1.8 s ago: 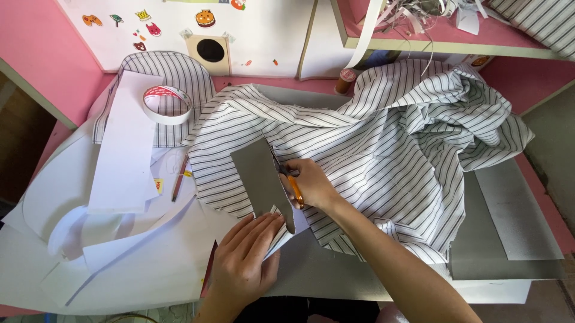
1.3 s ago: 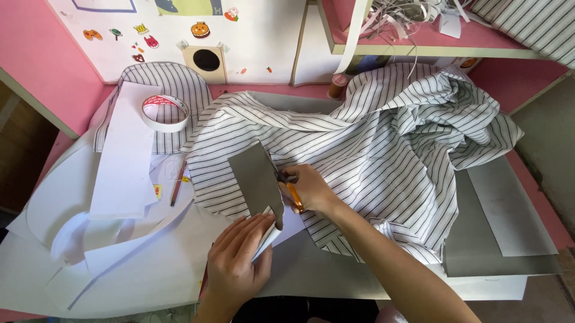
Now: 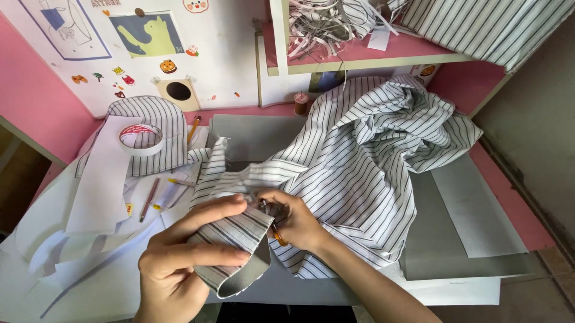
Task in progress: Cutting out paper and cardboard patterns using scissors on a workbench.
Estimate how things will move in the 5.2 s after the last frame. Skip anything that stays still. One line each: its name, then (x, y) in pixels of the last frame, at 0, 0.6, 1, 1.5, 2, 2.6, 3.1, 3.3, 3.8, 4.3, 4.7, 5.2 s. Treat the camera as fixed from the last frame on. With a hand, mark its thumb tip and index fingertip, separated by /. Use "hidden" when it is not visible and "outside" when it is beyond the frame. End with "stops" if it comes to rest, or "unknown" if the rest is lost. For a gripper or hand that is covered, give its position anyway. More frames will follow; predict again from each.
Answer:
orange-handled scissors: (271, 214) (354, 217) (396, 221) (380, 300) (354, 279) (350, 281) (348, 279) (349, 269) (341, 263) (344, 268) (345, 274) (349, 279)
large striped cloth: (364, 166) (375, 165) (372, 176) (373, 182) (373, 182) (373, 182) (373, 182) (373, 182) (373, 182) (373, 182) (373, 182) (377, 178)
gray cardboard strip with striped fabric backing: (235, 247) (251, 215) (270, 231) (248, 247) (251, 250) (250, 250) (251, 249) (252, 251) (252, 251) (249, 254) (249, 253) (278, 264)
left hand: (224, 238)/(246, 259) (170, 227)/(186, 214) (296, 268)/(304, 251) (322, 238)/(324, 240) (326, 250)/(325, 252) (324, 248)/(324, 252) (324, 247)/(325, 250) (327, 250)/(326, 252) (330, 254)/(327, 253) (311, 246)/(317, 252) (317, 231)/(297, 190) (319, 239)/(273, 229)
right hand: (268, 235)/(253, 203) (343, 230)/(345, 200) (372, 236)/(370, 214) (366, 312)/outside (338, 279)/(361, 304) (333, 284)/(360, 302) (330, 285)/(356, 303) (335, 270)/(355, 298) (324, 263)/(348, 286) (330, 268)/(335, 291) (337, 281)/(338, 299) (333, 288)/(336, 294)

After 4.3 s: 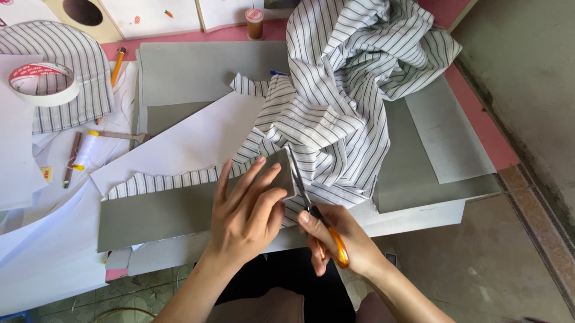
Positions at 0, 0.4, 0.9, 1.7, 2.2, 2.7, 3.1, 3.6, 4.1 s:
orange-handled scissors: (314, 211) (315, 217) (319, 222) (323, 231) (303, 228) (301, 223) (302, 222) (320, 229) (315, 220)
gray cardboard strip with striped fabric backing: (196, 209) (189, 209) (231, 218) (239, 217) (227, 221) (224, 221) (223, 221) (195, 209) (218, 228)
left hand: (274, 191)/(281, 198) (276, 172)/(249, 124) (282, 182)/(224, 177) (279, 180)/(280, 170) (265, 186)/(259, 179) (263, 184)/(259, 174) (266, 184)/(264, 173) (253, 182)/(275, 130) (272, 202)/(290, 105)
right hand: (298, 213)/(305, 235) (306, 226)/(308, 244) (301, 235)/(305, 239) (309, 250)/(316, 256) (281, 241)/(283, 241) (278, 238)/(276, 233) (280, 242)/(308, 243) (309, 261)/(321, 255) (299, 245)/(314, 240)

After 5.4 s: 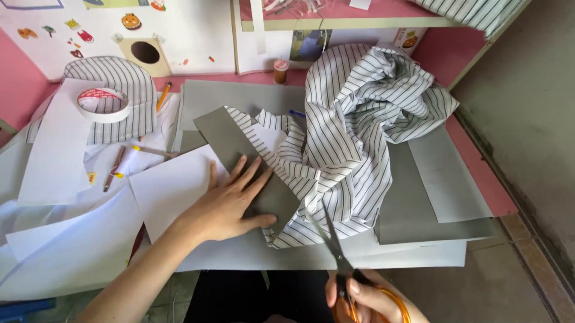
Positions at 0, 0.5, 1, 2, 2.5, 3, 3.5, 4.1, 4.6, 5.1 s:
orange-handled scissors: (344, 267) (337, 260) (314, 248) (289, 278) (286, 285) (305, 268) (284, 257) (285, 197) (309, 293) (273, 280)
gray cardboard strip with striped fabric backing: (247, 166) (244, 166) (240, 170) (227, 191) (223, 192) (222, 192) (224, 195) (224, 198) (221, 202) (225, 208)
left hand: (276, 220)/(270, 169) (272, 213)/(284, 203) (271, 221)/(280, 221) (242, 253)/(247, 256) (234, 253)/(239, 257) (226, 258)/(239, 256) (241, 271)/(255, 256) (241, 268)/(255, 258) (220, 251)/(237, 251) (237, 269)/(249, 263)
right hand: (345, 281)/(332, 302) (323, 269)/(349, 286) (291, 247)/(319, 265) (266, 286)/(298, 300) (265, 292)/(293, 308) (310, 242)/(298, 289) (265, 279)/(259, 226) (294, 210)/(291, 195) (294, 313)/(302, 315) (251, 283)/(273, 300)

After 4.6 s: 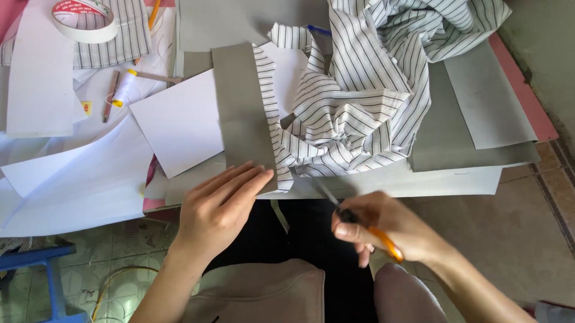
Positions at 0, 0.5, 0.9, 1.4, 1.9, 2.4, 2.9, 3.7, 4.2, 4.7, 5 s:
orange-handled scissors: (349, 216) (307, 206) (303, 208) (301, 194) (290, 184) (277, 170) (272, 160) (256, 143) (241, 133) (243, 115) (239, 104)
gray cardboard strip with striped fabric backing: (245, 119) (251, 126) (249, 126) (248, 131) (240, 134) (228, 140) (219, 144) (205, 152) (199, 152) (203, 151) (204, 154)
left hand: (247, 177)/(268, 174) (269, 193)/(282, 187) (268, 194)/(283, 188) (264, 197)/(278, 191) (260, 198)/(271, 196) (248, 206)/(259, 203) (244, 210)/(254, 208) (220, 223)/(233, 217) (222, 223)/(227, 220) (216, 224)/(229, 220) (223, 233)/(232, 225)
right hand: (336, 235)/(339, 240) (283, 209)/(307, 226) (278, 203)/(303, 227) (274, 182)/(295, 217) (267, 181)/(298, 216) (251, 166)/(289, 204) (245, 153)/(282, 196) (227, 138)/(263, 170) (212, 120)/(249, 155) (215, 103)/(254, 133) (212, 86)/(251, 125)

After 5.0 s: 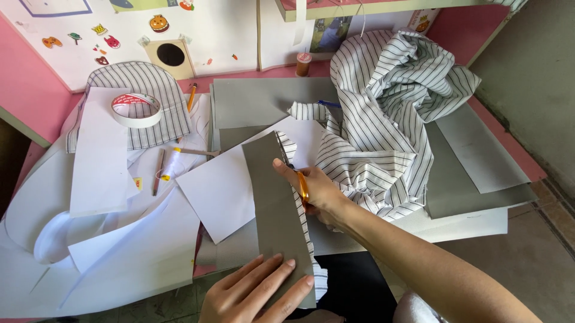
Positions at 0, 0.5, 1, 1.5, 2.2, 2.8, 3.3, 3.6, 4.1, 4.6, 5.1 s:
orange-handled scissors: (294, 170) (293, 164) (304, 148) (310, 149) (419, 98) (374, 177) (494, 39) (416, 116) (466, 128) (403, 139) (404, 138)
large striped cloth: (385, 122) (385, 122) (385, 122) (385, 122) (385, 122) (395, 119) (418, 91) (417, 81) (428, 78) stops
gray cardboard strip with striped fabric backing: (279, 215) (278, 218) (287, 212) (287, 216) (269, 216) (230, 155) (241, 161) (247, 166) (294, 122) (306, 192) (293, 185)
left hand: (301, 284)/(312, 276) (302, 289)/(308, 276) (321, 299)/(318, 269) (325, 294)/(323, 267) (204, 235)/(211, 217) (175, 127)/(175, 128) (191, 132)/(190, 159) (207, 135)/(203, 130) (296, 83)/(298, 74) (227, 153)/(214, 131) (368, 244)/(348, 195)
right hand: (272, 158)/(303, 186) (272, 155)/(299, 184) (286, 139)/(306, 172) (297, 146)/(312, 174) (420, 62)/(402, 88) (370, 215)/(365, 158) (478, 53)/(501, 29) (406, 128)/(407, 99) (450, 157)/(462, 122) (423, 159)/(418, 143) (357, 238)/(353, 195)

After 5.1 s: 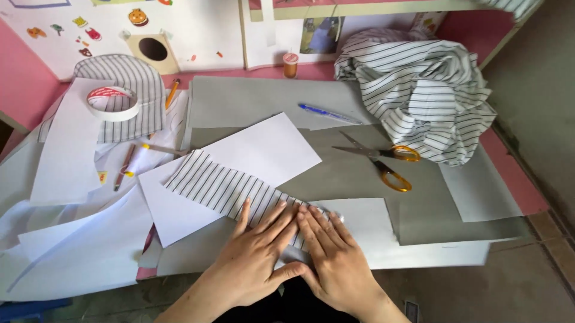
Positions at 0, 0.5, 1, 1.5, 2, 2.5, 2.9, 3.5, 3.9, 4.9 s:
left hand: (307, 272)/(298, 215) (202, 198)/(187, 161) (200, 184)/(197, 163) (197, 166)/(200, 171) (204, 181)/(203, 192) (241, 219)/(243, 215) (240, 206)/(244, 212) (237, 207)/(238, 210) (248, 222)/(242, 227) (306, 275)/(311, 218)
right hand: (294, 265)/(299, 217) (284, 265)/(295, 215) (284, 266)/(295, 218) (284, 262)/(296, 216) (285, 262)/(297, 216) (286, 262)/(298, 218) (287, 262)/(299, 217) (287, 262)/(299, 217) (287, 263)/(299, 218) (321, 264)/(323, 234)

